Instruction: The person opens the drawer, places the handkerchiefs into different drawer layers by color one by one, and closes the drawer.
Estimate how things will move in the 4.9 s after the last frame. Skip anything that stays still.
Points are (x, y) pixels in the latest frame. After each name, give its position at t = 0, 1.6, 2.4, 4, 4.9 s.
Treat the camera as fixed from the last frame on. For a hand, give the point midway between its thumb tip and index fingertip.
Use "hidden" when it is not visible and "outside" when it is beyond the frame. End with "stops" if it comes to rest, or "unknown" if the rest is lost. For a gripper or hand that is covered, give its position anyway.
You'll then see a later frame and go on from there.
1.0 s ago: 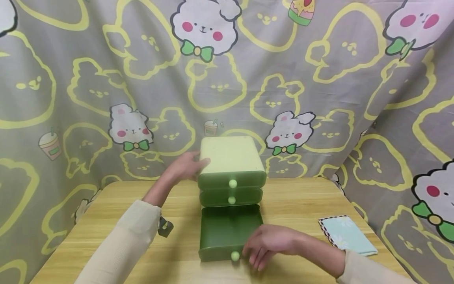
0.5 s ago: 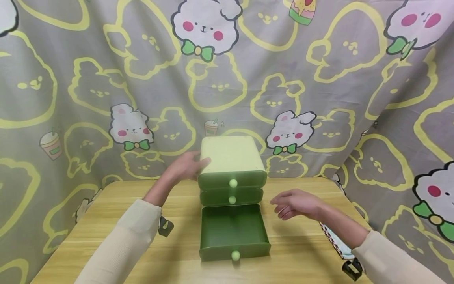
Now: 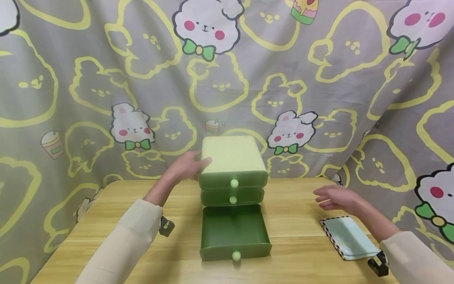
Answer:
light blue folded handkerchief: (349, 237) (346, 239) (340, 239) hidden (273, 213)
right hand: (317, 193) (352, 232) (350, 235) unknown

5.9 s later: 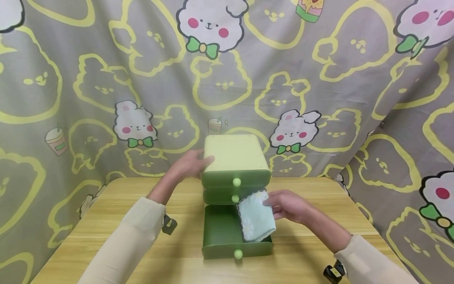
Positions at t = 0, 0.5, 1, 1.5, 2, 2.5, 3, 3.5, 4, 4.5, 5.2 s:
light blue folded handkerchief: (256, 216) (248, 220) (235, 222) (226, 222) (234, 225) (235, 226) (235, 227) (235, 225) stops
right hand: (262, 206) (253, 212) (239, 213) (234, 211) (242, 218) (247, 228) (251, 230) (251, 228) (251, 224) (250, 220) (245, 217)

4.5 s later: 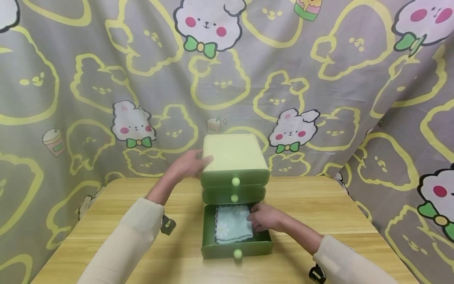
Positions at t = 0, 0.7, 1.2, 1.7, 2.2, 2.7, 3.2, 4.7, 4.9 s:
green drawer with round knob: (236, 232) (236, 232) (236, 232) (236, 232) (236, 232) (236, 231) (236, 227) (234, 212) (234, 211)
right hand: (249, 219) (244, 217) (241, 232) (240, 266) (237, 263) (237, 256) (238, 249) (234, 219) (234, 218)

